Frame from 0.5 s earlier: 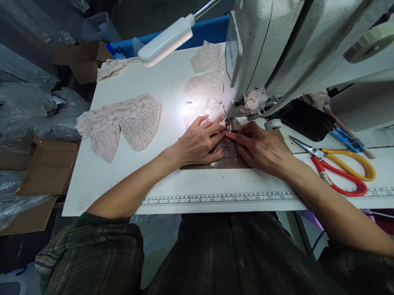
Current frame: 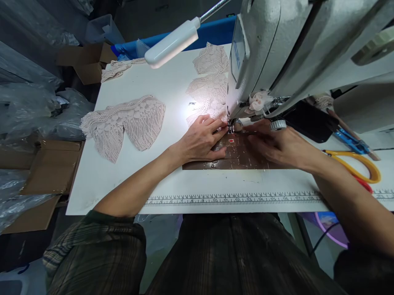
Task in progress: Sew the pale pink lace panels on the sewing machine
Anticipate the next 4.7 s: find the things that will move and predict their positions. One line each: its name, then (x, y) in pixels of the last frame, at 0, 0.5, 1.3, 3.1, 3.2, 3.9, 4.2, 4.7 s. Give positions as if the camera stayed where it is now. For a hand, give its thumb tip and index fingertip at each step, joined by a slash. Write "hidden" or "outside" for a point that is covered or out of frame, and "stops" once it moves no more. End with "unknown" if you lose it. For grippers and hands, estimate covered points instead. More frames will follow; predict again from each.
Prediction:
pale pink lace panel: (125, 122) (125, 122) (125, 122) (64, 153) (73, 156) (187, 195) (242, 225) (233, 155)
left hand: (226, 149)/(229, 133) (225, 146)/(230, 133) (219, 109)/(216, 102) outside/(15, 146) unknown
right hand: (250, 139)/(242, 134) (245, 137)/(246, 129) (246, 143)/(240, 130) (159, 152)/(153, 134) (159, 152)/(153, 135) (207, 257)/(218, 224) (289, 265)/(285, 241) (249, 139)/(255, 135)

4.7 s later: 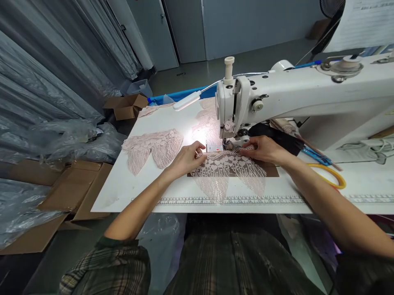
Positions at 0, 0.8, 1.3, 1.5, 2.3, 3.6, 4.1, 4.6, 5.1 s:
pale pink lace panel: (228, 168) (214, 172) (213, 172) (212, 172) (211, 174) (211, 173) (210, 172) (210, 173) (212, 178)
left hand: (207, 157)/(205, 152) (213, 163)/(209, 153) (211, 163)/(207, 151) (210, 162)/(207, 152) (201, 158)/(205, 151) (202, 158)/(203, 152) (204, 160)/(202, 151) (205, 158)/(202, 151) (216, 165)/(219, 159)
right hand: (238, 153)/(244, 152) (228, 156)/(226, 156) (230, 164)/(223, 155) (228, 168)/(221, 161) (228, 170)/(221, 164) (226, 160)/(218, 154) (232, 164)/(220, 162) (229, 171)/(218, 170) (229, 171)/(218, 170)

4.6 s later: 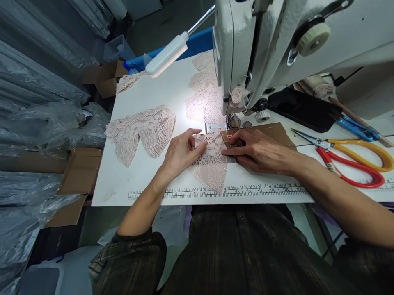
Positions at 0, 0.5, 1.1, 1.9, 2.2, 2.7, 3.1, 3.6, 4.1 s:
pale pink lace panel: (211, 159) (214, 164) (217, 156) (219, 154) (218, 154) (220, 155) (221, 151) (222, 146) (214, 136)
left hand: (204, 142)/(200, 133) (218, 149)/(221, 142) (224, 142)/(227, 132) (223, 141)/(229, 131) (223, 141)/(229, 131) (224, 141)/(229, 133) (225, 136)/(230, 127) (224, 130)/(225, 122) (213, 122)/(217, 113)
right hand: (235, 156)/(221, 156) (235, 157)/(221, 156) (237, 149)/(227, 146) (238, 147)/(227, 144) (238, 147)/(227, 143) (239, 146)/(227, 141) (237, 144)/(227, 137) (236, 142)/(227, 135) (246, 140)/(232, 130)

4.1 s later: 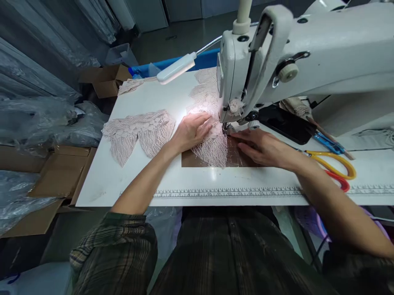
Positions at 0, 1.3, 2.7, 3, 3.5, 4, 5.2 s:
pale pink lace panel: (211, 141) (213, 141) (213, 136) (211, 134) (212, 131) (211, 128) (213, 130)
left hand: (211, 128)/(215, 121) (218, 155)/(219, 154) (219, 159)/(222, 160) (221, 154)/(223, 153) (222, 148)/(224, 146) (222, 147)/(221, 147) (220, 155)/(222, 152)
right hand: (240, 146)/(228, 137) (231, 159)/(225, 154) (237, 151)/(226, 149) (234, 148)/(225, 141) (242, 143)/(234, 138) (242, 141)/(234, 138) (235, 151)/(222, 147)

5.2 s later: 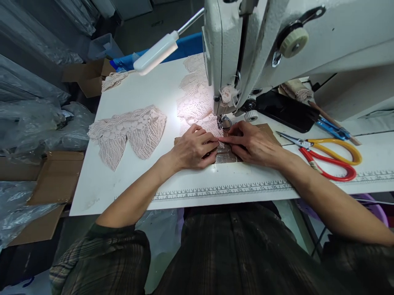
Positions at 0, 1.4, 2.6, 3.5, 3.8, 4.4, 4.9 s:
pale pink lace panel: (207, 125) (202, 119) (199, 114) (197, 110) (195, 107) (200, 109) (200, 112)
left hand: (216, 151)/(218, 148) (215, 150)/(218, 146) (216, 146)/(219, 133) (216, 144)/(220, 131) (214, 139)/(219, 127) (209, 96)/(205, 103) (202, 107)/(200, 93)
right hand: (232, 146)/(218, 142) (230, 144)/(219, 138) (227, 141)/(221, 136) (232, 129)/(238, 132) (240, 126)/(247, 132) (237, 131)/(244, 135) (238, 132)/(245, 135)

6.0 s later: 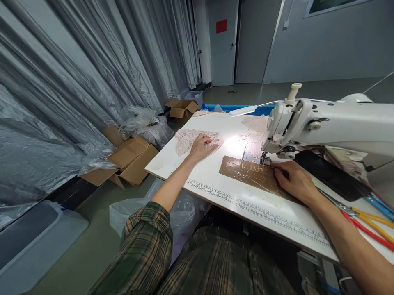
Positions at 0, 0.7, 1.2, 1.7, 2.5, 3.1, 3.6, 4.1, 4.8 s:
pale pink lace panel: (196, 139) (250, 181) (247, 179) (276, 194) (257, 179) (239, 176) stops
left hand: (215, 145)/(211, 143) (243, 169)/(245, 170) (231, 159)/(226, 160) (252, 175)/(241, 171) (249, 177)/(250, 169) (237, 167)/(238, 155) stops
right hand: (276, 172)/(269, 167) (273, 170)/(269, 167) (261, 174)/(265, 178) unknown

